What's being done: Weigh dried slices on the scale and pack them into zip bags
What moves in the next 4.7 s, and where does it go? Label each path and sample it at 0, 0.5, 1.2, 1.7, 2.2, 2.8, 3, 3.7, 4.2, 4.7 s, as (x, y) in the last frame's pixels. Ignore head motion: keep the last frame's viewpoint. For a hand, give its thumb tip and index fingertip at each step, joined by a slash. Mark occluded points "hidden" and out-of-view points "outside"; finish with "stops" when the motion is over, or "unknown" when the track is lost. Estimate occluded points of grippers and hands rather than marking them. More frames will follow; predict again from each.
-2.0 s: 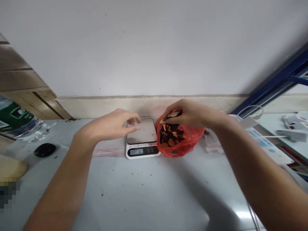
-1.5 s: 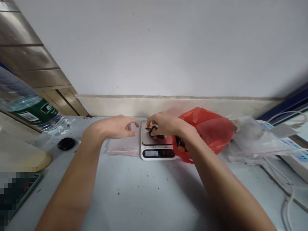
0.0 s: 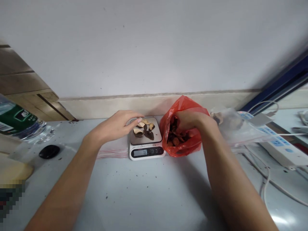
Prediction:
clear zip bag: hidden hidden (110, 142) (109, 138) (113, 130) (128, 124) (117, 124) (112, 131) stops
left hand: (142, 119)/(144, 122) (139, 121)/(140, 119) (110, 150)/(116, 145) (109, 126)/(110, 123) (125, 113)/(120, 105) (142, 133)/(139, 96) (125, 130)/(126, 101) (117, 135)/(120, 111) (118, 137)/(123, 115) (117, 137)/(123, 116)
right hand: (179, 132)/(178, 126) (183, 125)/(177, 124) (142, 123)/(143, 124) (175, 120)/(171, 120) (125, 112)/(127, 111) (133, 111)/(141, 113) (153, 117)/(151, 117) (156, 114)/(153, 111) (156, 116)/(151, 112) (176, 121)/(164, 117)

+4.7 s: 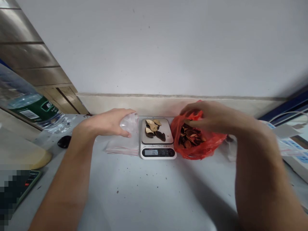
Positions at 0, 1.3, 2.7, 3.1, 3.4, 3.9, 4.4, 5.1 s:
bunch of dried slices: (154, 130) (157, 129) (154, 133) (157, 135) (158, 132) (160, 129) (126, 132) (134, 134)
clear zip bag: (125, 129) (127, 132) (113, 127) (124, 122) (129, 119) (131, 129) (133, 123) (140, 121)
left hand: (131, 134)/(136, 114) (134, 138)/(139, 125) (119, 134)/(125, 119) (134, 129)/(136, 108) (139, 123)/(145, 98) (142, 137)/(146, 115) (145, 128)/(146, 108) (152, 99)/(143, 92)
right hand: (191, 124)/(179, 118) (156, 129)/(150, 126) (140, 126)/(133, 125) (141, 111)/(140, 109) (163, 139)/(152, 132) (161, 132)/(156, 130) (153, 113)/(144, 110) (156, 115)/(164, 117)

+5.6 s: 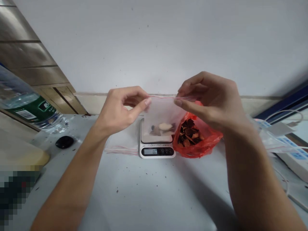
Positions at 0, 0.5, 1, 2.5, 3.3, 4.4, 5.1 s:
clear zip bag: (162, 117) (162, 123) (161, 117) (259, 132) stops
left hand: (154, 101)/(150, 106) (155, 107)/(154, 115) (147, 101)/(147, 108) (180, 125)/(183, 125) (178, 135)/(178, 136) (181, 151)/(179, 151) (176, 137)/(173, 136)
right hand: (172, 102)/(181, 99) (169, 109)/(166, 113) (184, 106)/(190, 108) (185, 143)/(182, 130) (197, 145)/(183, 128) (203, 140)/(216, 141) (181, 140)/(177, 127)

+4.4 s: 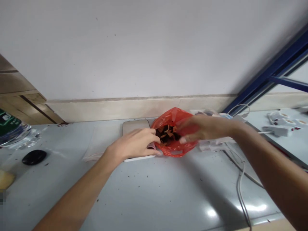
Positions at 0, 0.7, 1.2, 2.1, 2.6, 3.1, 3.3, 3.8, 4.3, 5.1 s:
bunch of dried slices: hidden hidden (171, 137) (176, 123) (130, 129) (134, 134) stops
left hand: (159, 150)/(158, 150) (154, 137)/(153, 137) (153, 134)/(153, 136) (146, 131)/(151, 123) (116, 134)/(120, 126) (114, 140)/(118, 141) (112, 133)/(114, 136) (122, 123)/(125, 124) (129, 125)/(129, 125) (132, 132)/(134, 131)
right hand: (177, 138)/(187, 137) (161, 140)/(158, 128) (167, 134)/(161, 127) (176, 128)/(168, 128) (135, 134)/(126, 134) (141, 133)/(132, 135) (142, 129)/(136, 132) (161, 122)/(156, 123) (154, 133)/(150, 134) (143, 141)/(130, 136)

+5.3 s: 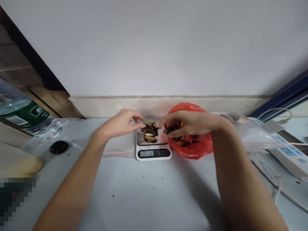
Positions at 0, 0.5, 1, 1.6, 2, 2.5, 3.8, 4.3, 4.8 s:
clear zip bag: hidden (118, 144) (118, 143) (119, 141) (119, 141) (119, 136) (125, 135) (122, 134) (124, 136)
left hand: (144, 126)/(143, 124) (120, 151)/(124, 143) (118, 142)/(124, 142) (119, 141)/(126, 140) (119, 139)/(126, 139) (122, 128)/(128, 124) (131, 143)/(136, 125) (128, 139)/(134, 126) unknown
right hand: (167, 137)/(158, 133) (185, 129)/(185, 131) (182, 127)/(181, 130) (150, 123)/(152, 125) (148, 120)/(153, 123) (185, 127)/(188, 132) (169, 126)/(159, 124) (144, 136)/(143, 122) (158, 130)/(151, 131)

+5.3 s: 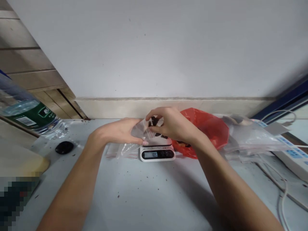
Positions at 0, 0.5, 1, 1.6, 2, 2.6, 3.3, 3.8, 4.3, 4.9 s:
bunch of dried slices: (154, 123) (154, 132) (150, 128) (150, 121) (121, 144) (122, 148) (116, 145) (113, 143) (120, 143) (149, 133)
clear zip bag: (132, 139) (127, 133) (127, 134) (128, 139) (128, 136) (129, 139) (124, 135) (121, 133) (127, 135) (149, 125)
left hand: (149, 143)/(149, 129) (141, 134)/(141, 116) (137, 136)/(134, 124) (145, 140)/(146, 125) (140, 138)/(139, 124) (144, 143)/(146, 131) unknown
right hand: (152, 127)/(146, 126) (149, 112)/(147, 115) (154, 129)/(146, 132) (151, 123)/(140, 121) (167, 136)/(151, 130) (157, 128)/(148, 128) (162, 132)/(155, 135) (154, 125)/(148, 127) (148, 122)/(138, 120) (149, 116)/(162, 113)

